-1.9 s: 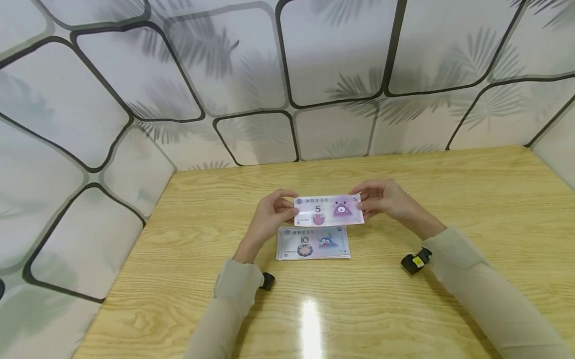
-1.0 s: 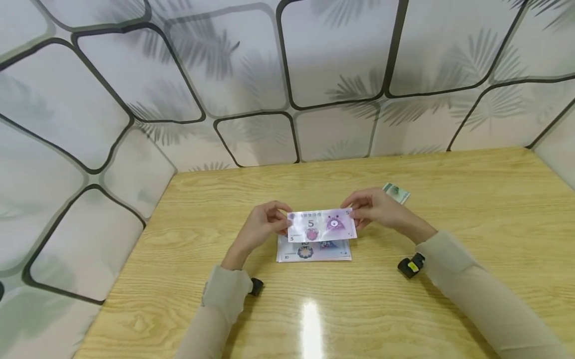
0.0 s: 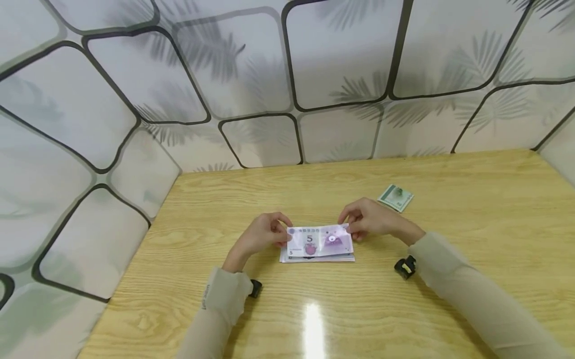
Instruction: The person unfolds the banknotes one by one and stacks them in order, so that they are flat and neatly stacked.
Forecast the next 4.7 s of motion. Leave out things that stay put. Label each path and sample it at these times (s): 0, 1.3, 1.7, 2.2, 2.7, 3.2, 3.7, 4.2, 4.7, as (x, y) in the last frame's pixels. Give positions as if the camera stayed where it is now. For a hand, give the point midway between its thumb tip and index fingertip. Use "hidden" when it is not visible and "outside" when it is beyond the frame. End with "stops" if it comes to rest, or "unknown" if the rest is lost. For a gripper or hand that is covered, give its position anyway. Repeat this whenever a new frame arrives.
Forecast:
purple 5 banknote: (320, 240) (305, 237) stops
left hand: (291, 233) (324, 205) (337, 200) (353, 192) (364, 189) (374, 190) (384, 198) (386, 204) (387, 190)
right hand: (343, 228) (391, 197) (405, 192) (413, 188) (417, 186) (417, 184) (412, 184) (408, 185) (404, 187)

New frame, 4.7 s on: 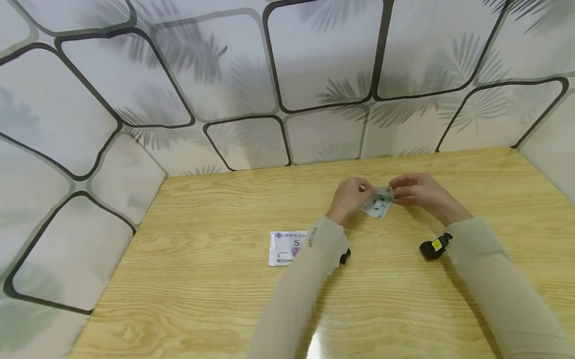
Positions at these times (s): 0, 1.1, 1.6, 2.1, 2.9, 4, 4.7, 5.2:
green 2 banknote: (378, 202) (377, 188) (377, 188) (367, 190) (356, 188) (347, 194) (338, 199) (330, 205)
left hand: (374, 190) (352, 185) (352, 186) (344, 178) (333, 180) (317, 187) (307, 193) (299, 199)
right hand: (391, 187) (386, 177) (386, 175) (380, 183) (378, 183) (372, 185) (364, 191) (358, 196)

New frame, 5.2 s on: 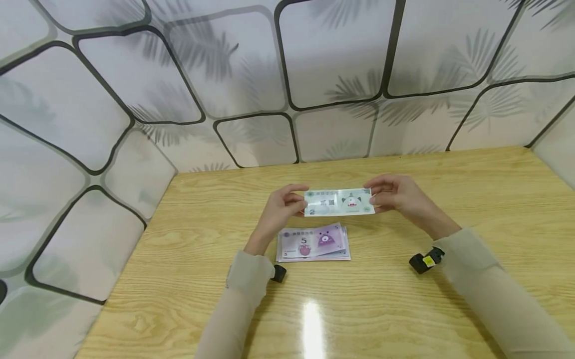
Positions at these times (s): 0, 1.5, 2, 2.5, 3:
green 2 banknote: (339, 202) (321, 217) (317, 225) (315, 234) (313, 241)
left hand: (307, 196) (291, 212) (287, 219) (286, 227) (284, 233)
right hand: (367, 194) (350, 207) (344, 215) (340, 222) (340, 227)

